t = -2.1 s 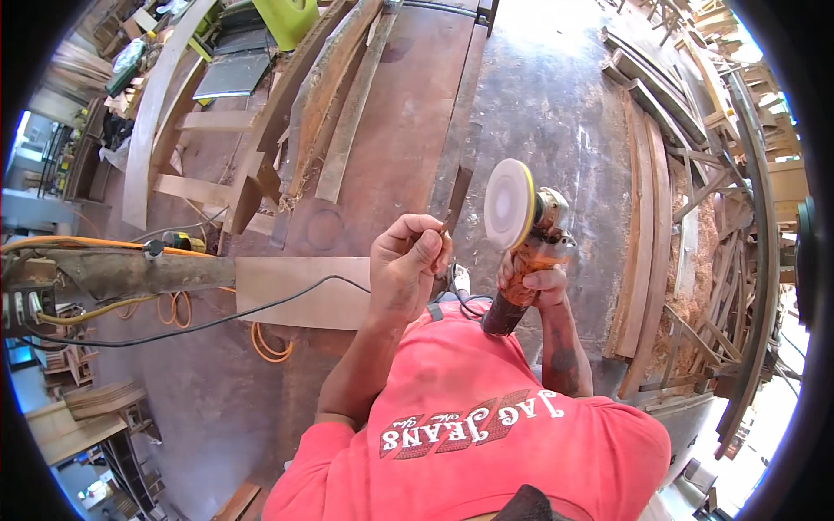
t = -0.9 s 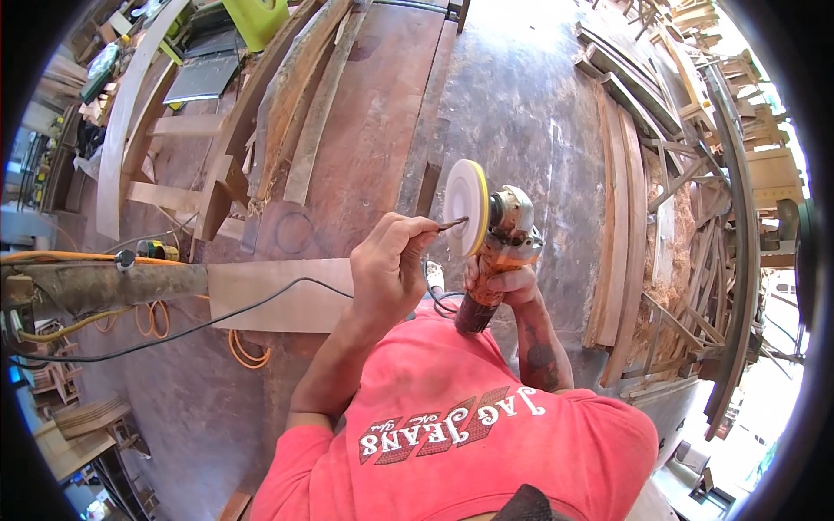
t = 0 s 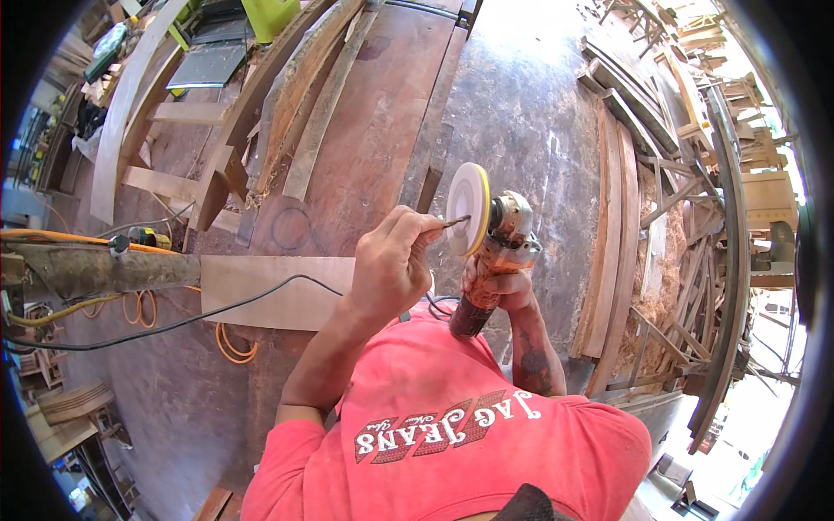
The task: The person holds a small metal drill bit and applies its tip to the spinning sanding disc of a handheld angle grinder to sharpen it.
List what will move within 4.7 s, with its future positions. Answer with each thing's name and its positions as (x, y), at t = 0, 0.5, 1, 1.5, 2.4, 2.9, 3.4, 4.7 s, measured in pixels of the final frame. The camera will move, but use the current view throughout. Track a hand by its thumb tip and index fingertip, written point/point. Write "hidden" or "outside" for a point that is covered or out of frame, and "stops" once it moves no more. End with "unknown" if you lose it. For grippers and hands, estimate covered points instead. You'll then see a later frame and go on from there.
orange angle grinder with sanding disc: (496, 255) (496, 254) (497, 256) (492, 259) (502, 265) (503, 273) (503, 264) (496, 255)
small metal drill bit: (450, 224) (449, 222) (409, 228) (413, 255) (435, 263) (450, 247) (454, 246) (438, 245)
left hand: (428, 224)/(435, 222) (425, 221)/(434, 219) (391, 223)/(398, 225) (396, 250)/(399, 248) (418, 266)/(418, 253) (432, 253)/(437, 239) (434, 253)/(441, 243) (409, 256)/(420, 249)
right hand: (489, 284)/(470, 248) (489, 283)/(475, 252) (493, 284)/(475, 252) (487, 286)/(469, 257) (496, 294)/(472, 258) (496, 304)/(477, 274) (501, 294)/(479, 266) (496, 284)/(472, 259)

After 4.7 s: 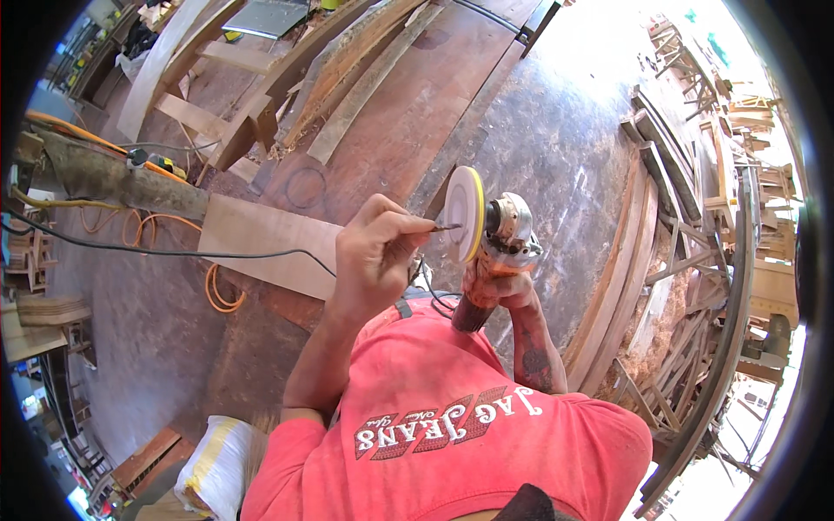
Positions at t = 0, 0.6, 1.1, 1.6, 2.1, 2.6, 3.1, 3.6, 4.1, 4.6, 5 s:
orange angle grinder with sanding disc: (496, 255) (480, 229) (408, 181) (383, 183) (389, 186) (381, 171) (369, 167) stops
small metal drill bit: (442, 228) (366, 239) (366, 264) (367, 250) (279, 264) (239, 277) (223, 292) (254, 326) (216, 411) (134, 418) (100, 351)
left hand: (412, 232)/(424, 226) (366, 253)/(362, 234) (408, 271)/(372, 253) (393, 254)/(362, 242) (285, 269)/(287, 260) (241, 284)/(242, 270) (226, 298)/(225, 284) (260, 337)/(247, 327) (222, 425)/(214, 417) (136, 425)/(136, 422) (104, 372)/(103, 365)
right hand: (489, 287)/(472, 258) (495, 243)/(466, 214) (417, 173)/(388, 163) (395, 167)/(367, 166) (399, 168)/(375, 175) (369, 185)/(377, 190) (362, 178)/(391, 165) (275, 338)/(265, 328) (240, 423)/(240, 427) (141, 424)/(146, 427) (101, 357)/(105, 357)

